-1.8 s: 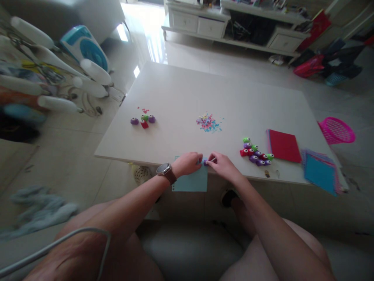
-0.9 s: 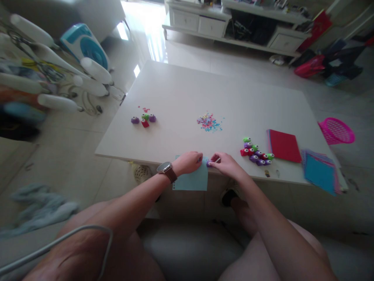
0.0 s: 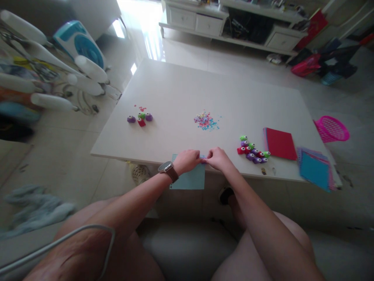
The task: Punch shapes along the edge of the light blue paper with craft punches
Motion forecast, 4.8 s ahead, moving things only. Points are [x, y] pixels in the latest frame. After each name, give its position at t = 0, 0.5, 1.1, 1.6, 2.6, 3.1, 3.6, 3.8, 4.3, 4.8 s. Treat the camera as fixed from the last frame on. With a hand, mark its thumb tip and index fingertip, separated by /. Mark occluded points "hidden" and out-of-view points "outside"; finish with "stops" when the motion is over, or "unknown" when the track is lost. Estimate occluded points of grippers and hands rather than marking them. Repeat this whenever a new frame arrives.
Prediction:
light blue paper sheet: [188, 173] [188, 172] [189, 170] [189, 171] [190, 168] [195, 161] stops
purple craft punch: [203, 160] [208, 159] [217, 158] [216, 157] [216, 155] [208, 151] [174, 141] [174, 140] [163, 131] [152, 122]
left hand: [205, 159]/[198, 161] [199, 158]/[198, 160] [195, 162]/[198, 160] [195, 162]/[199, 160] [200, 166]/[198, 169] [209, 154]/[208, 150] [173, 141]/[177, 141] [172, 141]/[177, 140] [162, 136]/[168, 135] [166, 137]/[167, 132]
right hand: [203, 161]/[207, 161] [207, 159]/[210, 158] [219, 159]/[214, 157] [213, 159]/[208, 148] [217, 157]/[213, 153] [211, 155]/[206, 150] [203, 163]/[199, 156] [202, 165]/[197, 159] [202, 166]/[198, 162] [202, 167]/[200, 165]

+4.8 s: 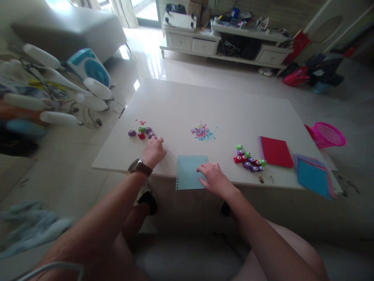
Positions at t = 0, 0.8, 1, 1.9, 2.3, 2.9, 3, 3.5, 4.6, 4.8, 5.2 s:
green craft punch: [240, 148] [240, 148] [240, 148] [240, 148] [240, 148] [240, 148] [240, 148] hidden [209, 167] [207, 164] [205, 164]
left hand: [164, 149]/[165, 144] [188, 169]/[193, 170] [188, 169]/[193, 170] [188, 169]/[193, 170] [187, 169]/[193, 170] [187, 169]/[193, 170] [187, 169]/[193, 170] [187, 170]/[194, 170] [190, 165]/[194, 161] [192, 164]/[196, 158] [192, 165]/[196, 157]
right hand: [200, 178]/[197, 175] [222, 167]/[225, 163] [220, 168]/[223, 163] [223, 166]/[225, 161] [223, 166]/[227, 159] [226, 165]/[232, 158] [228, 164]/[234, 158] [229, 154]/[237, 146] [212, 169]/[208, 167] [209, 166]/[207, 164] [208, 166]/[206, 165]

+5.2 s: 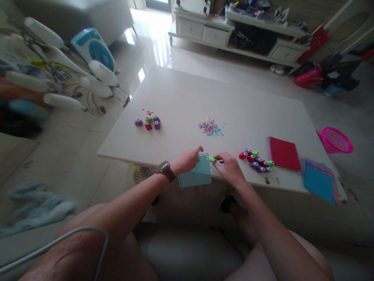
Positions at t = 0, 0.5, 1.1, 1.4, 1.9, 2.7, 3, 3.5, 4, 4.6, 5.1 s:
green craft punch: [213, 160] [211, 164] [208, 166] [209, 166] [208, 165] [207, 164] [208, 164] [209, 164] [216, 162] [219, 164] [220, 162]
left hand: [198, 160]/[203, 153] [197, 161]/[203, 153] [197, 162]/[200, 160] [200, 167]/[199, 165] [200, 167]/[199, 165] [208, 163]/[199, 164] [207, 162]/[200, 163] [203, 161]/[199, 162] [200, 166]/[199, 163] stops
right hand: [215, 163]/[213, 161] [213, 166]/[210, 165] [211, 168]/[208, 167] [210, 166]/[209, 165] [210, 165]/[210, 165] [207, 165]/[211, 165] [208, 166]/[212, 165] [211, 164]/[215, 165] [217, 164]/[214, 162] stops

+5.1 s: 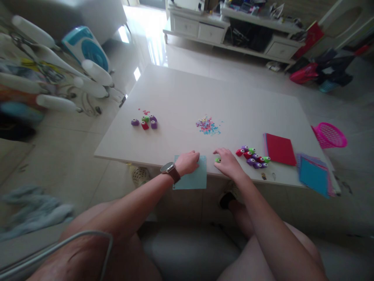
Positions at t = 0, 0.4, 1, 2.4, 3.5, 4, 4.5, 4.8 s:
light blue paper sheet: [191, 172] [192, 168] [197, 162] [200, 162] stops
green craft punch: [217, 160] [217, 161] [205, 156] hidden [176, 151] [176, 151] [179, 153] [180, 150]
left hand: [197, 165]/[197, 162] [197, 168]/[201, 157] [212, 160]/[210, 156] [172, 148]/[178, 143] [177, 148]/[177, 148] [177, 148]/[178, 148] [180, 154]/[180, 152] [179, 152]/[180, 150]
right hand: [217, 162]/[212, 155] [220, 164]/[215, 160] [209, 164]/[204, 158] [187, 196]/[184, 196] [188, 196]/[185, 197] [184, 198]/[182, 199] [185, 198]/[183, 199] [187, 199]/[185, 199]

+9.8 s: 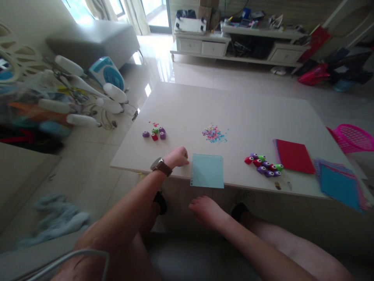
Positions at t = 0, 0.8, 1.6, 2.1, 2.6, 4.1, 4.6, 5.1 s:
light blue paper sheet: [207, 171] [207, 171] [207, 171] [207, 171] [207, 170] [198, 174] [199, 178] [199, 178]
red craft punch: [248, 161] [248, 161] [248, 161] [248, 161] [248, 161] [231, 163] [225, 173] [221, 170]
left hand: [186, 163]/[187, 161] [186, 162]/[186, 161] [183, 154]/[189, 152] [181, 152]/[182, 151] [195, 159]/[198, 157] [199, 168]/[204, 160] [197, 170]/[201, 164] [199, 164]/[203, 163]
right hand: [196, 214]/[194, 214] [195, 215]/[193, 214] [196, 214]/[194, 213] [196, 214]/[194, 213] [199, 195]/[198, 196] [230, 169]/[227, 164] [226, 174]/[223, 174] [223, 171]/[220, 171]

